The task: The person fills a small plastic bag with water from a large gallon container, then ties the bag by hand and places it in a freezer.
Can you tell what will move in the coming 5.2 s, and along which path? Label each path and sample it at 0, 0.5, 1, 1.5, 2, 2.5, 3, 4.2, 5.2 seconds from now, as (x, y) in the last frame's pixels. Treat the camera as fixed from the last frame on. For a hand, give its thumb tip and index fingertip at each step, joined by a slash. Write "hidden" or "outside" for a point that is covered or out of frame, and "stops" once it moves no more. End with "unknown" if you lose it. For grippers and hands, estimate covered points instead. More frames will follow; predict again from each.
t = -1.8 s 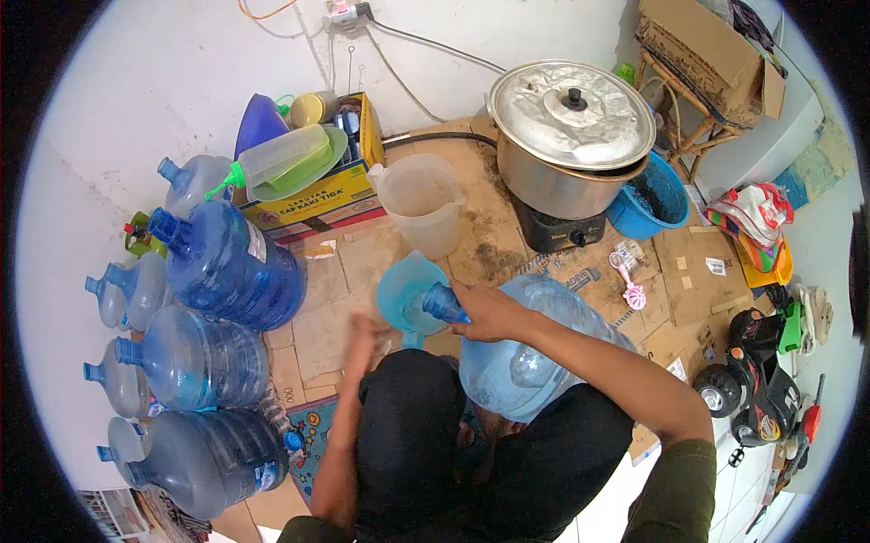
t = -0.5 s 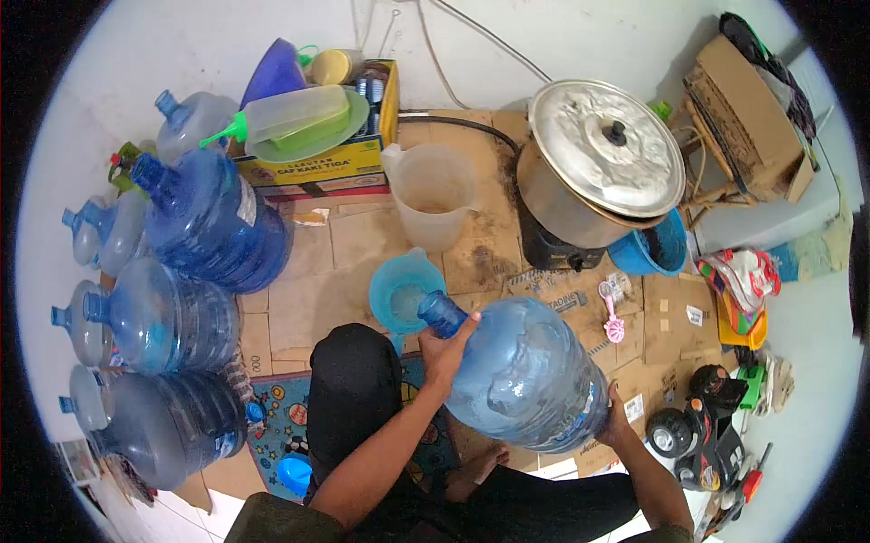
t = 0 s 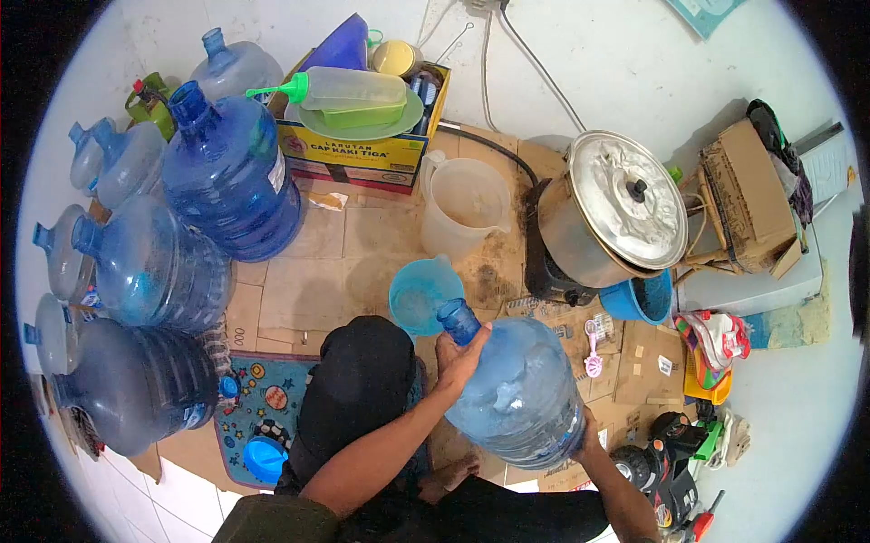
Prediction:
right hand: (582, 406)/(559, 404) (594, 411)/(571, 406) (604, 408)/(580, 403) (606, 412)/(586, 407) (602, 416)/(582, 413) (602, 415)/(580, 412) (603, 417)/(581, 414) (601, 414)/(579, 411) (596, 412)/(573, 409)

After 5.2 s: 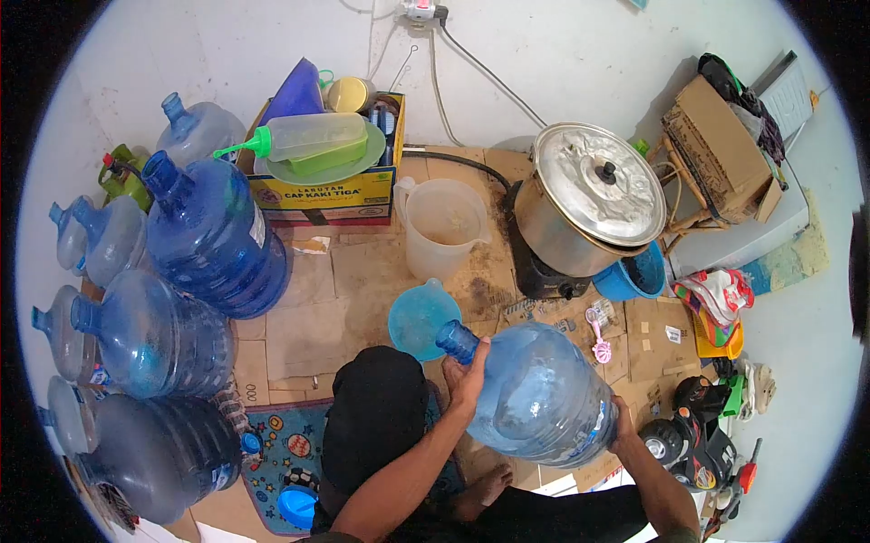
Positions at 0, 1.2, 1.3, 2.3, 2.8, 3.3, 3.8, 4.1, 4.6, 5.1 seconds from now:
light blue gallon water bottle: (538, 394) (524, 400) (525, 400) (529, 402) (528, 400) (527, 402) (528, 400) (528, 399) (526, 398) (518, 388)
left hand: (484, 339)/(478, 355) (483, 344)/(475, 347) (487, 346)/(475, 343) (486, 346)/(474, 343) (486, 347)/(475, 345) (486, 347)/(474, 347) (488, 345)/(474, 349) (486, 344)/(472, 348) (484, 352)/(469, 340) (451, 354)/(442, 347)
right hand: (613, 395)/(590, 398) (475, 337)/(464, 313) (472, 326)/(465, 307) (464, 319)/(448, 305) (456, 326)/(447, 312) (453, 336)/(449, 307) (456, 344)/(469, 290) (454, 344)/(460, 295) (446, 354)/(434, 332) (451, 366)/(458, 357)

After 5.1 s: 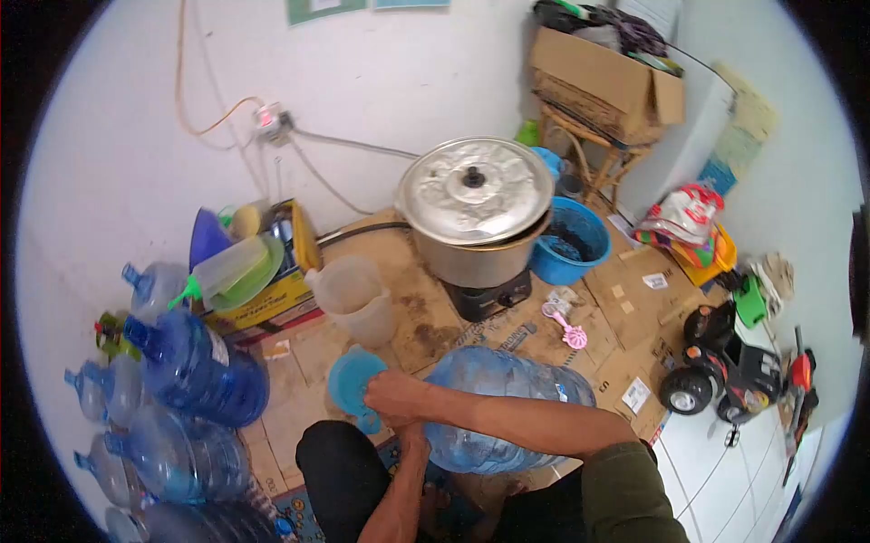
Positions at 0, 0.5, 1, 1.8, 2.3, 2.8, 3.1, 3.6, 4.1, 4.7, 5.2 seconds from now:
light blue gallon water bottle: (503, 407) (531, 411) (597, 398) (625, 394) stops
round blue pitcher lid: outside outside outside outside outside (260, 473) (273, 358) (339, 360) (339, 379) (345, 375) (348, 374)
left hand: (409, 401)/(402, 397) (487, 434)/(472, 417) (584, 446)/(577, 402) (299, 515)/(281, 514) outside (279, 489)/(244, 474) (279, 415)/(258, 340) (261, 376)/(263, 372) (293, 411)/(314, 411) (343, 376)/(334, 356) (345, 379)/(335, 355)
right hand: (383, 412)/(388, 402) (448, 442)/(441, 416) (623, 382)/(625, 357) (699, 345)/(679, 335) (688, 338)/(698, 325) (483, 398)/(493, 391) (374, 359)/(376, 329) (358, 365)/(360, 351) (356, 383)/(357, 372) stops

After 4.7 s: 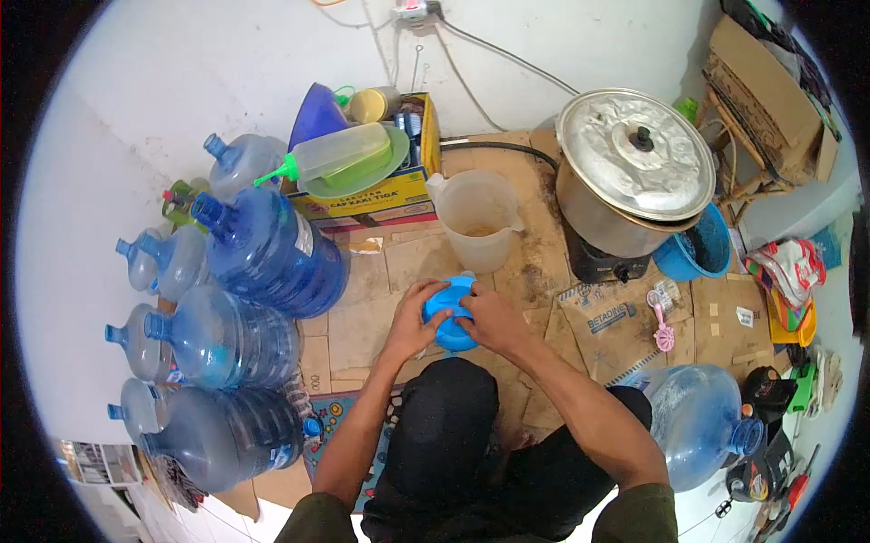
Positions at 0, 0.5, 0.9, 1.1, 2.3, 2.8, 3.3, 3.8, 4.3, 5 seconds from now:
light blue gallon water bottle: (691, 425) (691, 425) (691, 425) (691, 425) (691, 425) (681, 422) (677, 427) (668, 424) (648, 427) (416, 359)
translucent blue pitcher: (455, 330) (455, 329) (455, 331) (455, 331) (486, 331) (504, 322) (484, 312) (209, 523) hidden hidden
round blue pitcher lid: (453, 311) (457, 311) (457, 311) (456, 312) (473, 312) (482, 308) (457, 317) (169, 542) hidden hidden
left hand: (446, 307)/(441, 282) (448, 313)/(445, 283) (433, 309)/(422, 300) (431, 315)/(419, 308) (507, 327)/(498, 260) (484, 358)/(492, 275) (458, 363)/(462, 291) outside/(135, 489) unknown
right hand: (461, 321)/(469, 310) (460, 321)/(467, 309) (456, 322)/(464, 312) (458, 322)/(462, 314) (757, 442)/(774, 430) (748, 398)/(761, 394) (731, 420)/(750, 408) (723, 412)/(703, 441) (674, 453)/(675, 458) (364, 352)/(371, 360)

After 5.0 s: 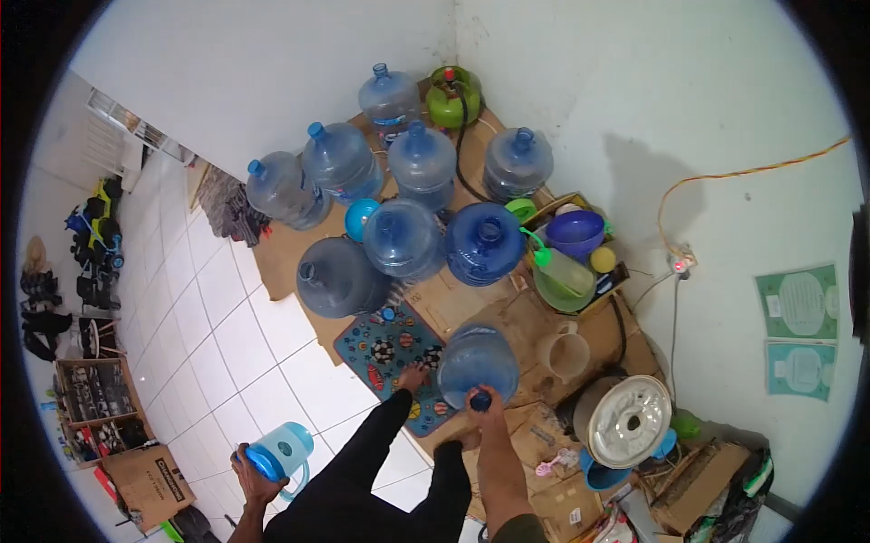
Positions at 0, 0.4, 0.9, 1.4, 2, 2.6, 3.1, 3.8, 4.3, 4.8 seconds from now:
light blue gallon water bottle: (477, 368) (479, 351) (482, 336) stops
translucent blue pitcher: (287, 447) (267, 458) (307, 424) (558, 502) outside outside outside stops
round blue pitcher lid: (262, 463) (246, 466) (284, 424) (560, 495) outside outside outside stops
left hand: (285, 481)/(245, 446) (265, 484)/(228, 453) (290, 454)/(267, 400) (523, 510)/(589, 476) outside outside outside outside outside outside
right hand: (482, 383)/(480, 386) (489, 352)/(482, 353) (477, 486)/(469, 487) outside outside outside outside outside outside outside

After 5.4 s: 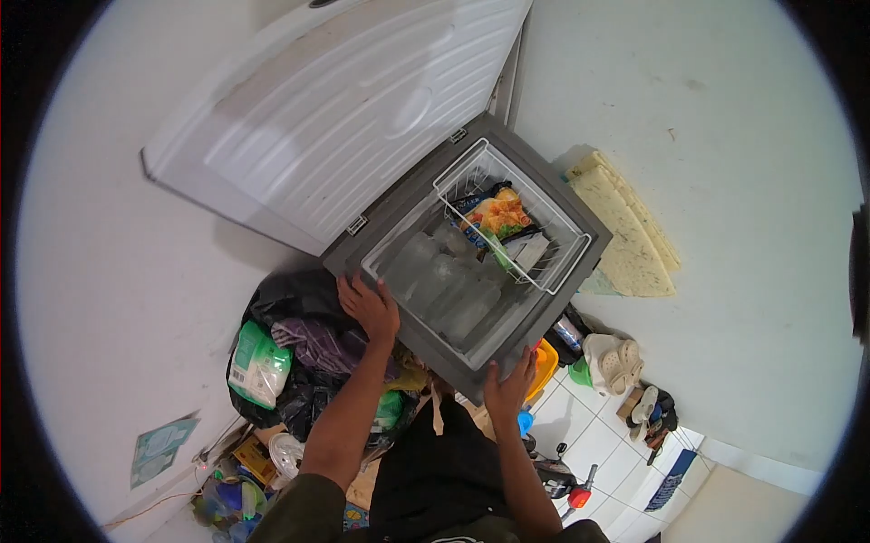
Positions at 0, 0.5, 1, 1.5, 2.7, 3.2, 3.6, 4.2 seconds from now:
right hand: (493, 364)/(526, 346) (473, 294)/(478, 273) unknown

